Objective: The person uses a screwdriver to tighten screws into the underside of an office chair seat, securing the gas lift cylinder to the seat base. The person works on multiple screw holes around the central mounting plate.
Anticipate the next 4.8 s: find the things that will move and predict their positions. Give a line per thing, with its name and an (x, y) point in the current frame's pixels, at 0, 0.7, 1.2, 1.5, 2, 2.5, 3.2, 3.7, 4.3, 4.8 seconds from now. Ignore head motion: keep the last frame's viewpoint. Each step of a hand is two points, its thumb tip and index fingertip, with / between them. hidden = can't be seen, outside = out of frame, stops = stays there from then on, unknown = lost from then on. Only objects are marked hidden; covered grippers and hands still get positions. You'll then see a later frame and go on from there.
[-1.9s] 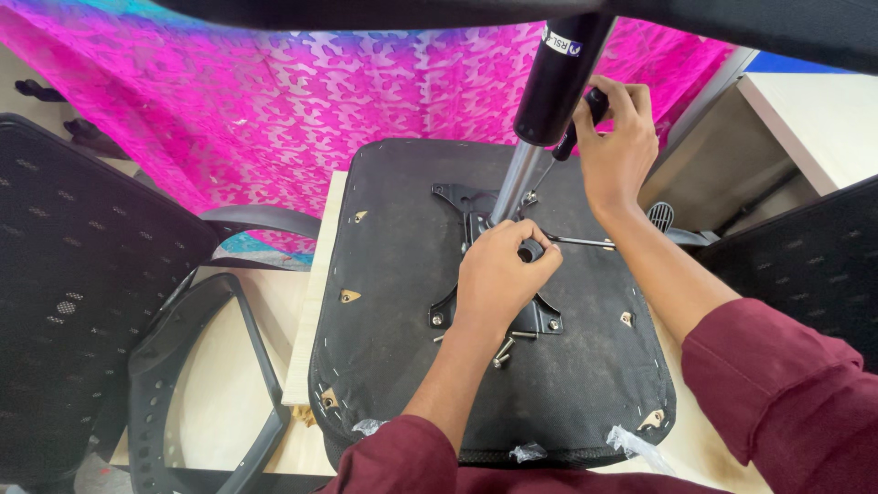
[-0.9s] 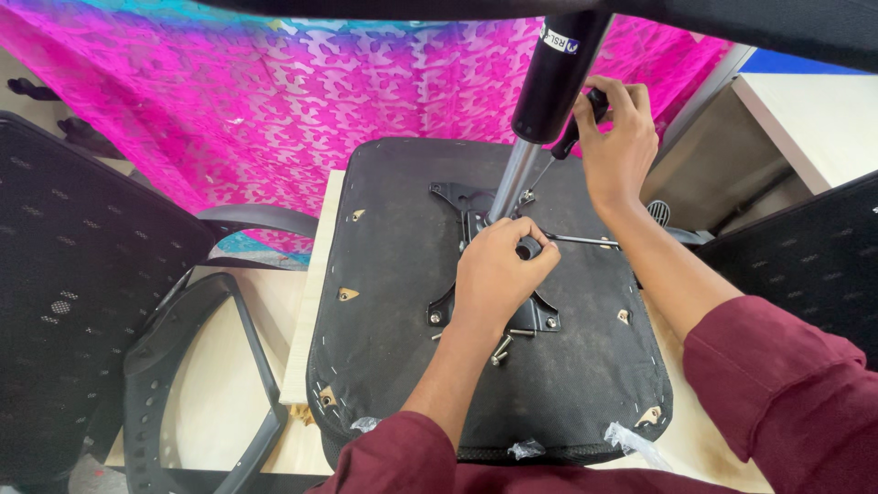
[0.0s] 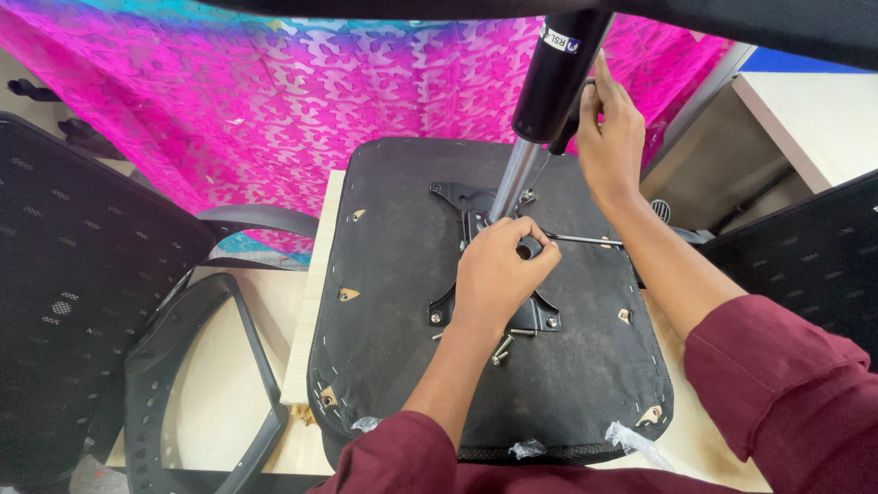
right hand: (586, 90)/(593, 49) (582, 95)/(592, 61) (586, 97)/(592, 70) (579, 97)/(588, 72) (586, 94)/(594, 53) (579, 101)/(587, 74) (584, 98)/(596, 73) (587, 94)/(594, 68) (586, 100)/(597, 65) (581, 108)/(587, 85)

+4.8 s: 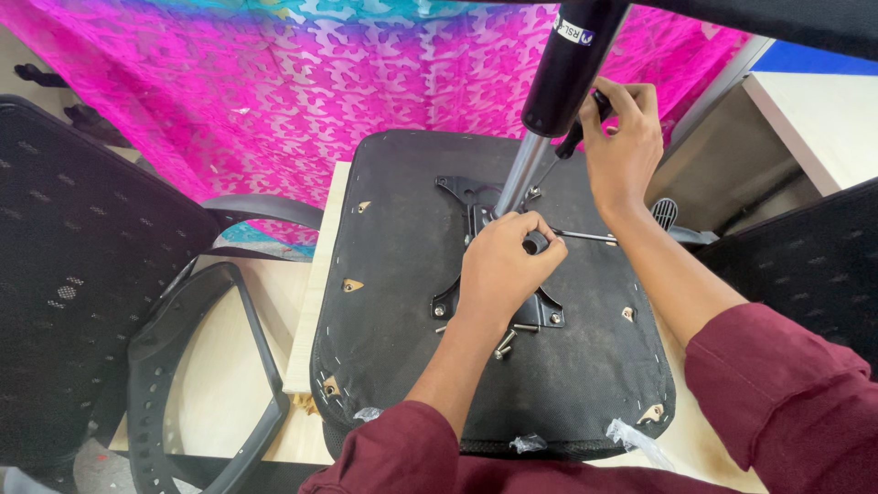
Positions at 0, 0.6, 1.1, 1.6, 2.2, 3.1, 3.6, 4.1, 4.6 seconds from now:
right hand: (590, 102)/(598, 79) (590, 95)/(597, 68) (594, 92)/(598, 65) (586, 95)/(593, 64) (593, 95)/(597, 61) (586, 99)/(593, 79) (592, 94)/(593, 64) stops

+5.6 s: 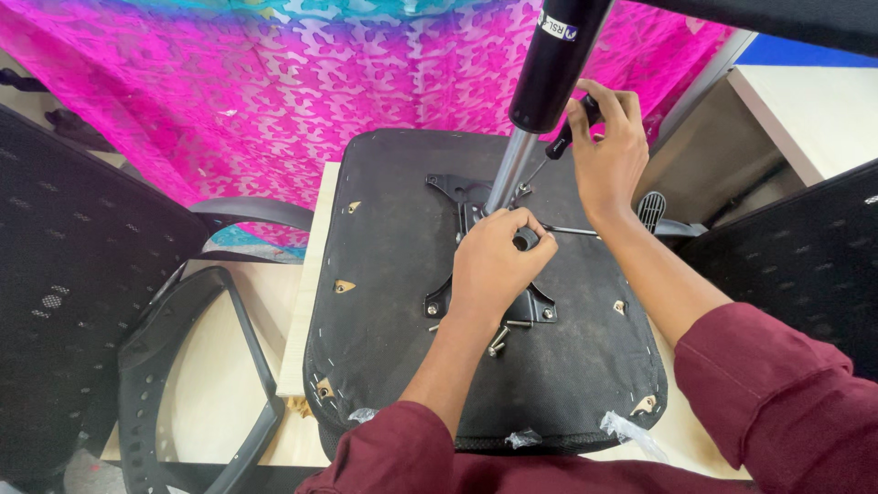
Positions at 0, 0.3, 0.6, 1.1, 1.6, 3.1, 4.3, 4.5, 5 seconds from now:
right hand: (577, 102)/(588, 81) (575, 103)/(585, 80) (585, 101)/(592, 71) (585, 102)/(596, 75) (594, 97)/(603, 58) (589, 92)/(592, 58) (592, 98)/(595, 63) (579, 100)/(592, 82) (579, 103)/(591, 87)

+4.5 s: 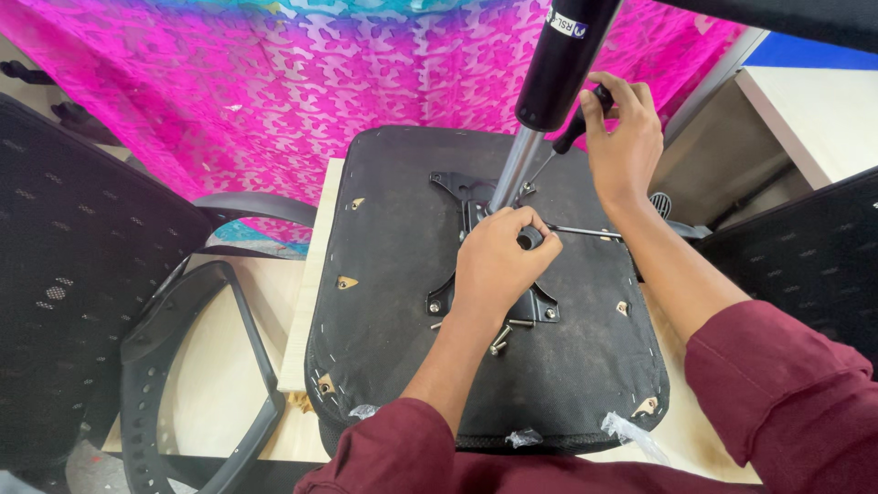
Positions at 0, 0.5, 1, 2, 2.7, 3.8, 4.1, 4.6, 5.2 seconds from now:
black-handled screwdriver: (568, 136) (567, 138) (566, 140) (567, 140) (627, 152) (482, 222) stops
silver screw: hidden hidden hidden hidden (479, 335) (465, 325) (453, 257) (441, 181) hidden
left hand: (555, 240)/(539, 239) (551, 240)/(536, 240) (553, 241)/(538, 241) (553, 242)/(538, 242) (493, 251)/(479, 246) (460, 323)/(454, 320) (443, 235)/(432, 228) (433, 175)/(437, 176) (438, 176)/(440, 180)
right hand: (585, 98)/(597, 79) (584, 101)/(596, 85) (589, 96)/(598, 76) (578, 94)/(603, 87) (652, 106)/(684, 97) (464, 228)/(460, 218) stops

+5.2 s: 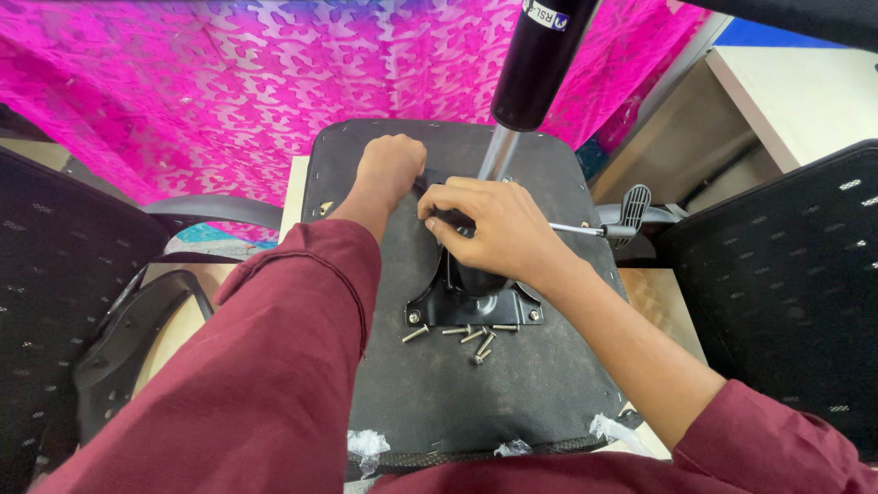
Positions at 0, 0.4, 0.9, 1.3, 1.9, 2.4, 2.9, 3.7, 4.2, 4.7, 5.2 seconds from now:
black-handled screwdriver: (453, 220) (452, 217) (453, 217) (454, 217) (453, 217) (453, 218) (458, 210) (440, 195) (382, 126) (395, 86) (403, 91)
left hand: (410, 166)/(412, 170) (427, 172)/(417, 162) (424, 170)/(411, 152) (425, 169)/(421, 144) (420, 169)/(411, 159) (418, 168)/(404, 159) (418, 157)/(433, 128) (466, 204)/(439, 150) (388, 126)/(311, 71) (397, 85)/(365, 3) (408, 89)/(382, 11)
right hand: (431, 227)/(429, 214) (431, 225)/(430, 212) (431, 224)/(430, 211) (432, 225)/(431, 212) (433, 224)/(430, 213) (435, 223)/(432, 211) (436, 218)/(430, 197) (431, 213)/(434, 167) (431, 226)/(454, 229) (433, 220)/(453, 239) (435, 220)/(452, 239)

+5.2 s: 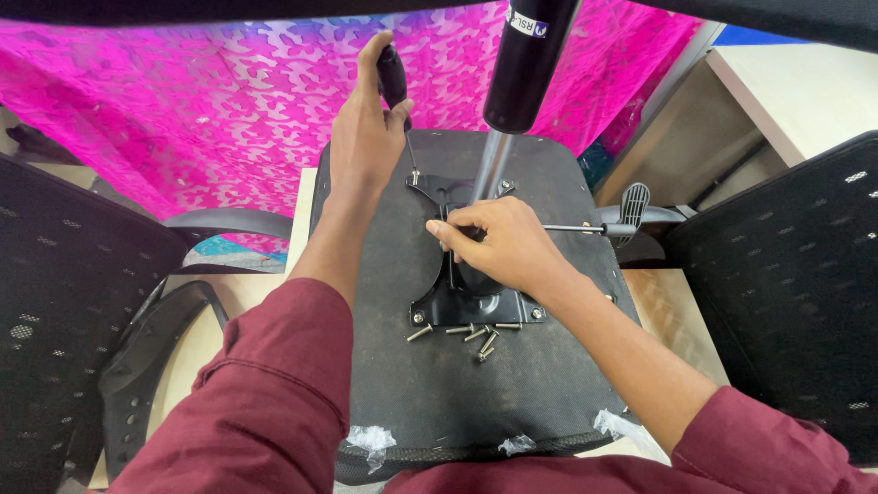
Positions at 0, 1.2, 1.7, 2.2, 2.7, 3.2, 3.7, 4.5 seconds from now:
black-handled screwdriver: (401, 107) (428, 135) (414, 102) (420, 100) (424, 105) stops
left hand: (406, 104)/(378, 34) (436, 144)/(441, 86) (434, 72)/(414, 29) (436, 44)/(430, 14) (444, 47)/(435, 23) (434, 41)/(430, 10) (426, 37)/(428, 10) (442, 37)/(432, 17)

